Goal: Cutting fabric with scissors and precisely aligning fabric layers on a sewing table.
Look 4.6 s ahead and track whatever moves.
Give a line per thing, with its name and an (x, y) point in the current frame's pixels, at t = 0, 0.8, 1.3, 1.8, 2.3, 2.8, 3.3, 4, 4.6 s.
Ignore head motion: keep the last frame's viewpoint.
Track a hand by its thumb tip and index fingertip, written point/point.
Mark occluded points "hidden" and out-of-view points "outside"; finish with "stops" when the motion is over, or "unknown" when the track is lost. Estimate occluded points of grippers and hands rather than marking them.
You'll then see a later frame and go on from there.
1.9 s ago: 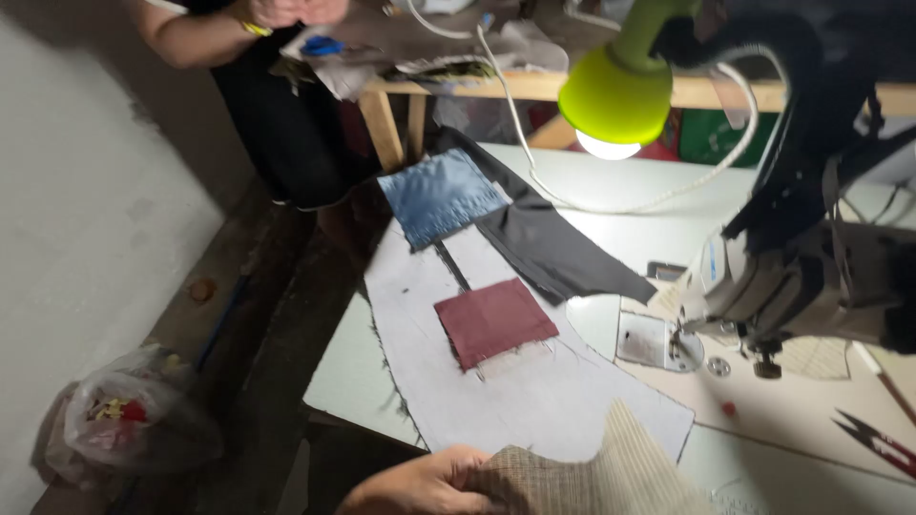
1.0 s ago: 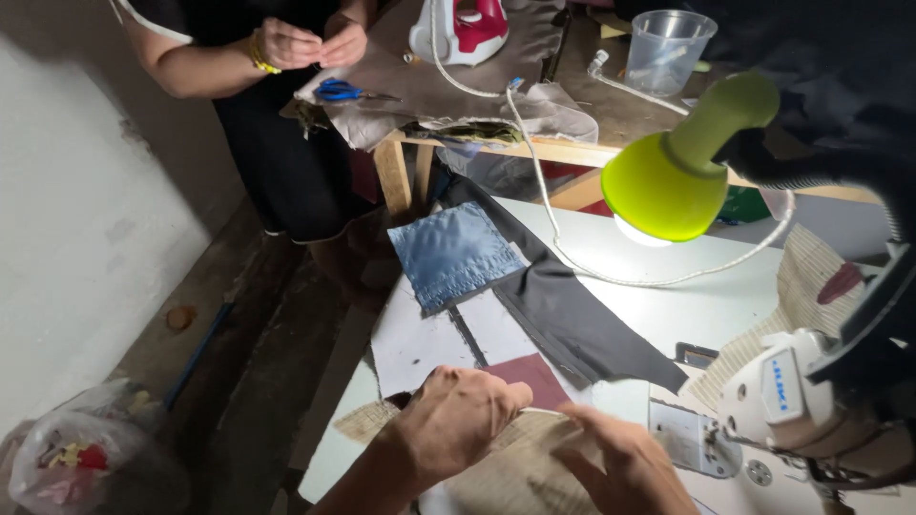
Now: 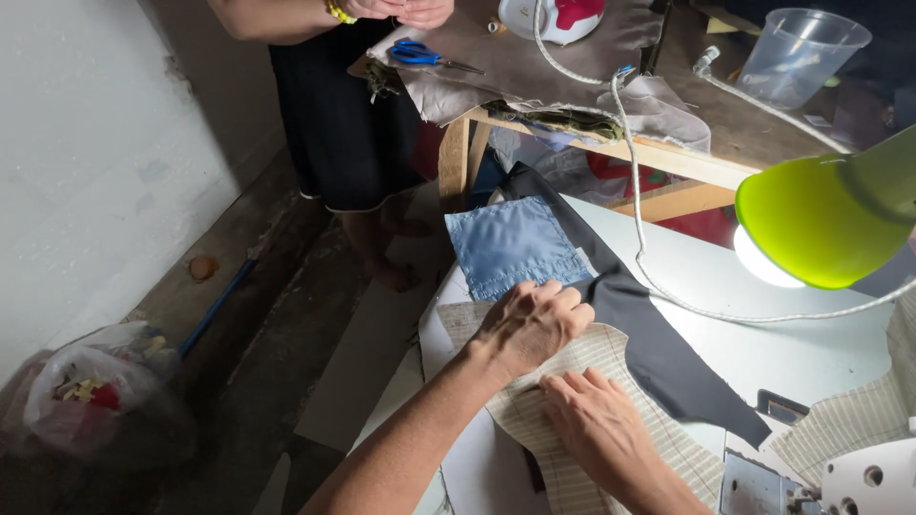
beige striped fabric panel with maroon pocket: (594, 436) (573, 448) (572, 444) (583, 451) (579, 460) (584, 457) (617, 503) outside outside
left hand: (567, 304)/(562, 326) (530, 497)/(538, 427) (504, 378)/(462, 352) (511, 381)/(481, 369) (519, 402)/(467, 353) (511, 401)/(465, 348) (545, 488)/(523, 405) (576, 474)/(577, 477) (591, 468)/(607, 469)
right hand: (550, 406)/(542, 389) (555, 401)/(562, 398) (550, 428)/(555, 409) (550, 421)/(562, 428) (559, 417)/(551, 419) (549, 418)/(566, 424) (603, 435)/(599, 427) (667, 470)/(699, 493) (658, 496)/(683, 500)

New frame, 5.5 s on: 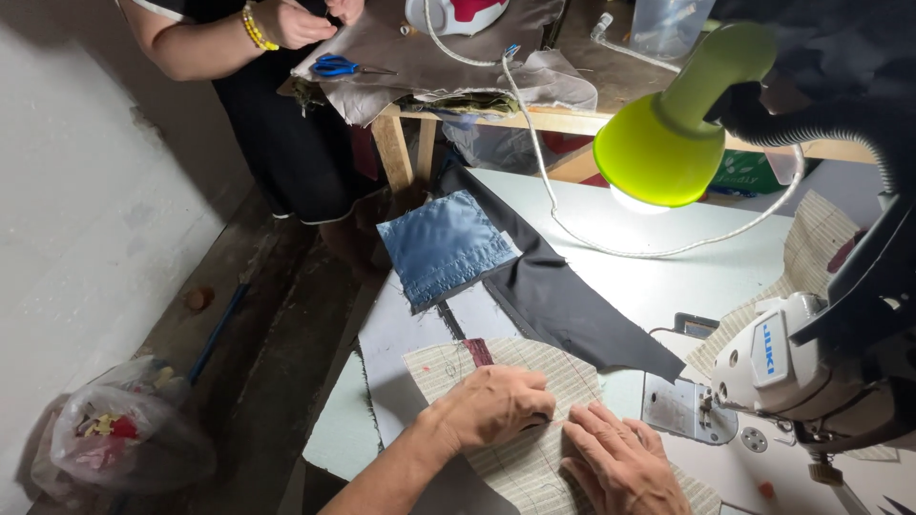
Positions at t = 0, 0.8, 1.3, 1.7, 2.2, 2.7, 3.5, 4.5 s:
beige striped fabric panel with maroon pocket: (544, 458) (539, 462) (538, 459) (543, 467) (544, 458) (549, 453) (559, 451) (568, 453)
left hand: (545, 410)/(542, 420) (549, 413)/(561, 411) (568, 397)/(552, 395) (525, 376)/(513, 367) (468, 460)/(456, 463) (468, 481)/(472, 497) (488, 490)/(478, 504) (485, 432)/(499, 441)
right hand: (562, 460)/(566, 423) (567, 459)/(559, 436) (567, 457)/(558, 437) (577, 464)/(563, 440) (510, 431)/(494, 416) (503, 415)/(518, 423) (513, 436)/(515, 443) (539, 502)/(516, 480)

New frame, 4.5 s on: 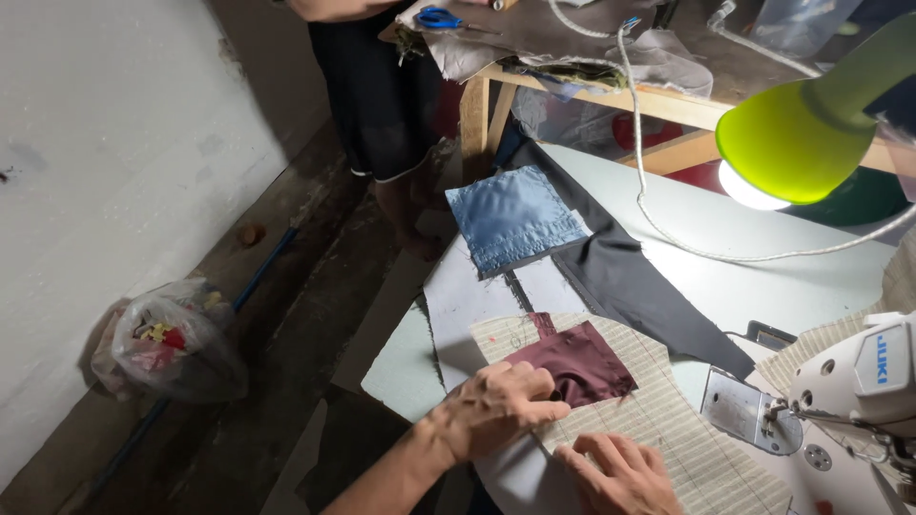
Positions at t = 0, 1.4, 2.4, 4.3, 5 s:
beige striped fabric panel with maroon pocket: (623, 429) (636, 427) (547, 339) (556, 328) (560, 332)
lavender and black garment panel with blue pocket: (532, 293) (502, 324) (589, 438) (650, 369) (650, 369)
left hand: (546, 392)/(558, 404) (526, 436)/(527, 366) (546, 457)/(529, 366) (580, 443)/(574, 379) (563, 405)/(562, 396)
right hand: (579, 472)/(560, 447) (578, 496)/(576, 492) (606, 352)/(624, 304) unknown

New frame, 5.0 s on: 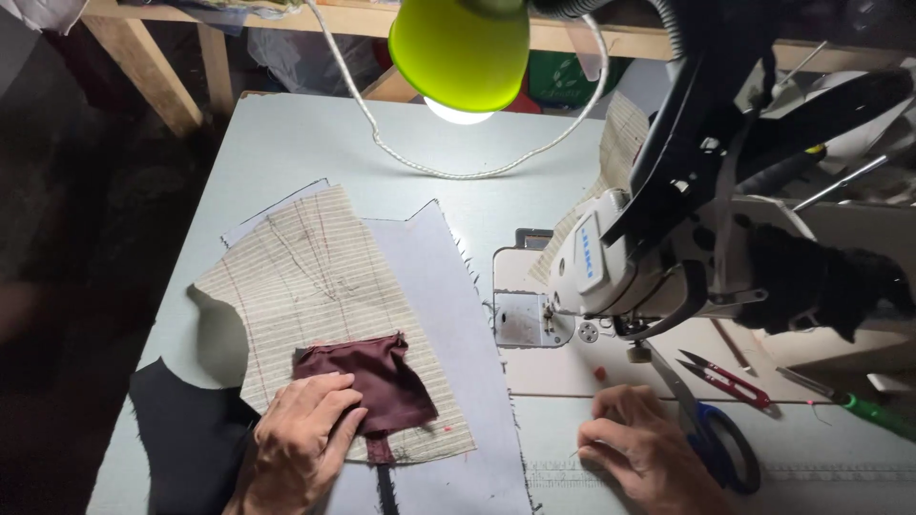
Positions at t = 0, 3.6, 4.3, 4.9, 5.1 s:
left hand: (363, 407)/(359, 397) (406, 416)/(395, 396) (279, 313)/(212, 258) (280, 300)/(187, 248) (355, 312)/(345, 266)
right hand: (582, 455)/(588, 451) (494, 411)/(489, 366) (402, 313)/(411, 279) (394, 307)/(391, 262) (396, 302)/(393, 259)

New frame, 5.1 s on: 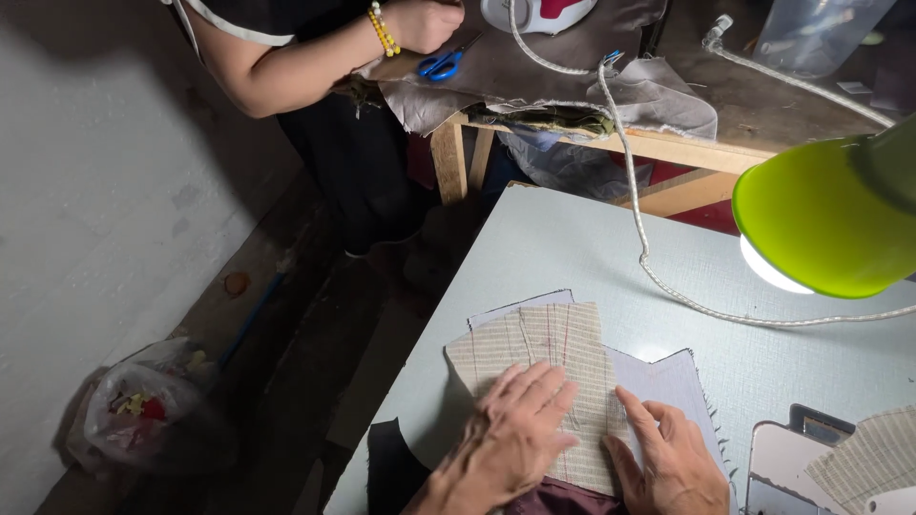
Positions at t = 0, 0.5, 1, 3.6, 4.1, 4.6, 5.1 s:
beige striped fabric panel with maroon pocket: (551, 429) (549, 439) (551, 469) (567, 382) (546, 371) (543, 397) (542, 433)
left hand: (576, 438)/(574, 384) (497, 353)/(469, 308) outside (498, 370)/(499, 338) (497, 366)/(494, 339) (480, 363)/(452, 363) (478, 353)/(457, 348)
right hand: (610, 436)/(619, 388) (611, 438)/(633, 388) (641, 454)/(647, 406) unknown

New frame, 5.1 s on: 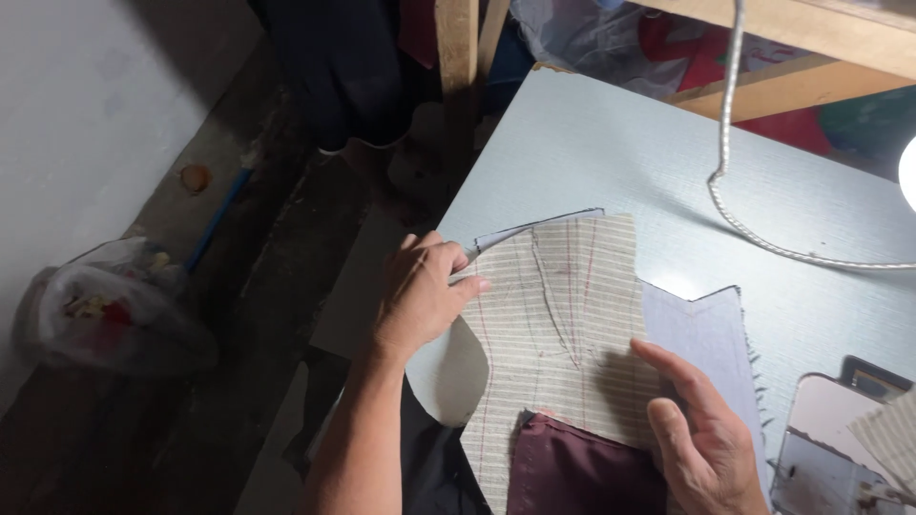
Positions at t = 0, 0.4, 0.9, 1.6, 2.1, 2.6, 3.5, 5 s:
beige striped fabric panel with maroon pocket: (558, 379) (567, 381) (567, 383) (565, 380) (560, 371) (578, 415) (548, 396) (559, 370)
left hand: (487, 285)/(461, 277) (489, 285)/(463, 276) (488, 285)/(463, 275) (489, 278)/(464, 273) (592, 414)/(567, 401) outside (606, 406)/(577, 393) (560, 431)/(584, 430)
right hand: (656, 400)/(643, 349) (668, 387)/(669, 354) (659, 388)/(662, 353) (633, 399)/(658, 402) (630, 399)/(657, 398) (661, 434)/(661, 389) outside/(610, 467) outside/(553, 451)

